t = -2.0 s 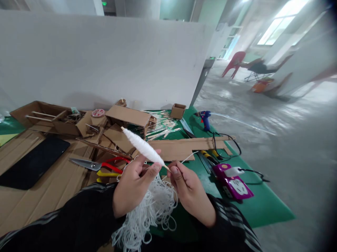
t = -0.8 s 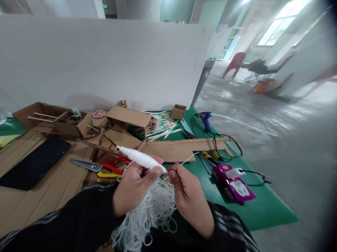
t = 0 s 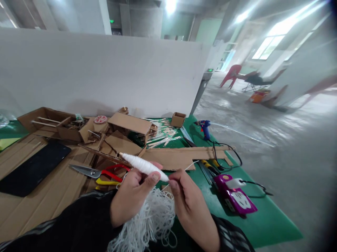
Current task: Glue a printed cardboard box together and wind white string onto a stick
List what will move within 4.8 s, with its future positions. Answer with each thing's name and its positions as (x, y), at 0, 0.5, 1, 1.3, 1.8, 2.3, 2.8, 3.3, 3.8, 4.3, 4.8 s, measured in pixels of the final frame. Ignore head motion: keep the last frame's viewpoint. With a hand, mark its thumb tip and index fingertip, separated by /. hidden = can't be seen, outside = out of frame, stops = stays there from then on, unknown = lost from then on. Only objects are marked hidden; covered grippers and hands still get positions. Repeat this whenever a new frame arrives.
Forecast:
left hand: (160, 171)/(161, 168) (158, 168)/(159, 167) (157, 167)/(158, 166) (155, 166)/(158, 165) (152, 165)/(156, 164) (150, 164)/(154, 163) (151, 165)/(154, 165) (148, 162)/(153, 163) stops

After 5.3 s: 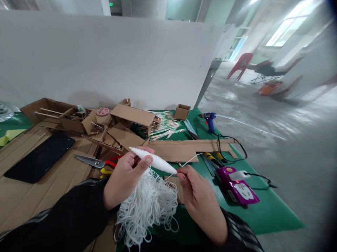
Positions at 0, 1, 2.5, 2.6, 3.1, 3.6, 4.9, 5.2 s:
wooden stick wound with white string: (154, 161) (154, 163) (154, 165) (155, 167) (155, 169) (155, 172) (155, 179) (158, 182)
tangled bundle of white string: (148, 200) (148, 200) (148, 200) (148, 200) (148, 200) (142, 189) (139, 189) (138, 190)
left hand: (152, 154)/(152, 153) (145, 151)/(148, 154) (139, 160)/(144, 156) (139, 161)/(144, 157) (139, 163)/(142, 161) (137, 172)/(131, 155) (140, 182)/(140, 181) (143, 191)/(143, 186)
right hand: (179, 175)/(176, 176) (182, 177)/(179, 180) (178, 177)/(177, 175) (179, 177)/(177, 178) (180, 177)/(177, 181) (151, 176)/(149, 167) (146, 178)/(150, 180) (141, 186)/(146, 180)

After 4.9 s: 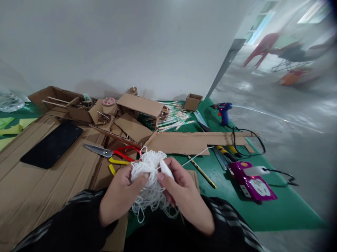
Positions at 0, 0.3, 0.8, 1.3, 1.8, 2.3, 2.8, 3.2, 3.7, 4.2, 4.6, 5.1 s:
wooden stick wound with white string: (167, 172) (170, 174) (172, 173) (174, 173) (167, 178) (170, 174) (189, 188) (176, 195) (180, 187) (185, 195) (171, 188) (170, 192)
tangled bundle of white string: (151, 181) (151, 182) (151, 182) (151, 186) (147, 181) (147, 188) (152, 188) (148, 189) (149, 191) (153, 197) stops
left hand: (150, 173)/(150, 172) (154, 183)/(153, 177) (146, 172)/(145, 169) (152, 179)/(148, 177) (146, 168)/(139, 164) unknown
right hand: (158, 170)/(161, 172) (152, 177)/(157, 172) (157, 172)/(161, 178) (160, 172)/(166, 180) (157, 177)/(159, 183) (160, 175)/(166, 183) (169, 182)/(170, 177) (160, 192)/(150, 184) (166, 182)/(159, 177) (166, 192)/(157, 188) (156, 185)/(148, 177) (158, 190)/(145, 185)

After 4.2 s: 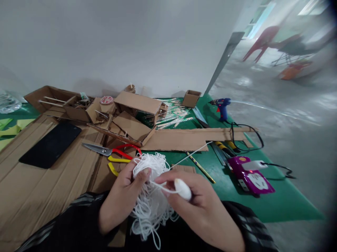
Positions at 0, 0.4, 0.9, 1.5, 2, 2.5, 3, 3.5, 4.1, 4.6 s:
wooden stick wound with white string: (183, 190) (169, 184) (168, 188) (174, 186) (178, 186) (176, 185) (170, 194) (165, 199) (165, 197) (169, 195)
tangled bundle of white string: (151, 193) (152, 195) (152, 194) (152, 192) (153, 191) (153, 192) (153, 194) (150, 183) (147, 185) (147, 185)
left hand: (150, 165)/(152, 167) (149, 165)/(147, 173) (150, 166)/(149, 169) (156, 174)/(150, 165) (151, 171)/(150, 168) (150, 170)/(149, 174) (150, 173)/(150, 158) (142, 174)/(142, 167) (146, 181)/(137, 166) (147, 176)/(136, 162)
right hand: (164, 187)/(155, 184) (154, 182)/(146, 173) (157, 186)/(144, 182) (164, 189)/(152, 182) (162, 186)/(154, 181) (161, 185)/(150, 188) (161, 197)/(148, 197) (159, 198)/(150, 190) (158, 196)/(158, 199) (163, 194)/(158, 196)

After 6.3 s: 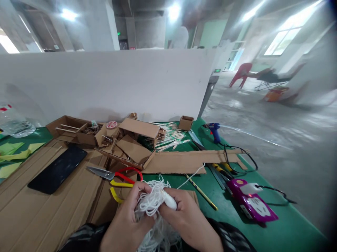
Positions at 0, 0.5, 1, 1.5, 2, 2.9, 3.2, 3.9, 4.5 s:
wooden stick wound with white string: (169, 200) (176, 204) (186, 221) (185, 225) (185, 222) (180, 227) (171, 225) (150, 206) (59, 210)
tangled bundle of white string: (155, 213) (152, 220) (151, 221) (156, 225) (154, 232) (152, 227) (155, 225) (161, 221) (167, 219)
left hand: (160, 211)/(151, 195) (148, 198)/(146, 183) (136, 192)/(141, 178) (158, 218)/(155, 197) (153, 214)/(153, 199) (162, 218)/(158, 216) (159, 223)/(164, 219) (137, 208)/(140, 198) (88, 182)/(88, 186)
right hand: (158, 205)/(159, 212) (160, 201)/(157, 190) (182, 210)/(177, 216) (170, 224)/(168, 227) (176, 219)/(168, 215) (169, 223)/(171, 233) (164, 229)/(160, 220) (176, 201)/(174, 205) (183, 190)/(179, 203)

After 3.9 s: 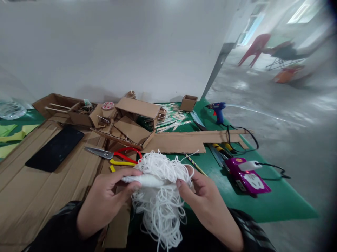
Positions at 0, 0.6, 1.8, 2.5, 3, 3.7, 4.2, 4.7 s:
wooden stick wound with white string: (150, 181) (53, 186) (131, 198) (131, 196) (128, 197) (128, 194) stops
tangled bundle of white string: (161, 194) (167, 192) (173, 189) (160, 184) (157, 188) (162, 188) (163, 184) (162, 184)
left hand: (137, 183)/(140, 175) (83, 160)/(83, 164) (148, 160)/(144, 171) (146, 161)/(140, 172) (150, 166)/(141, 160) (150, 165)/(154, 162) (152, 168)/(155, 155) (151, 159)/(157, 152)
right hand: (177, 177)/(174, 180) (184, 166)/(179, 179) (185, 166)/(187, 175) (159, 168)/(153, 167) (153, 173)/(150, 160) (160, 165)/(153, 156) (158, 155)/(157, 159) (163, 154)/(158, 155)

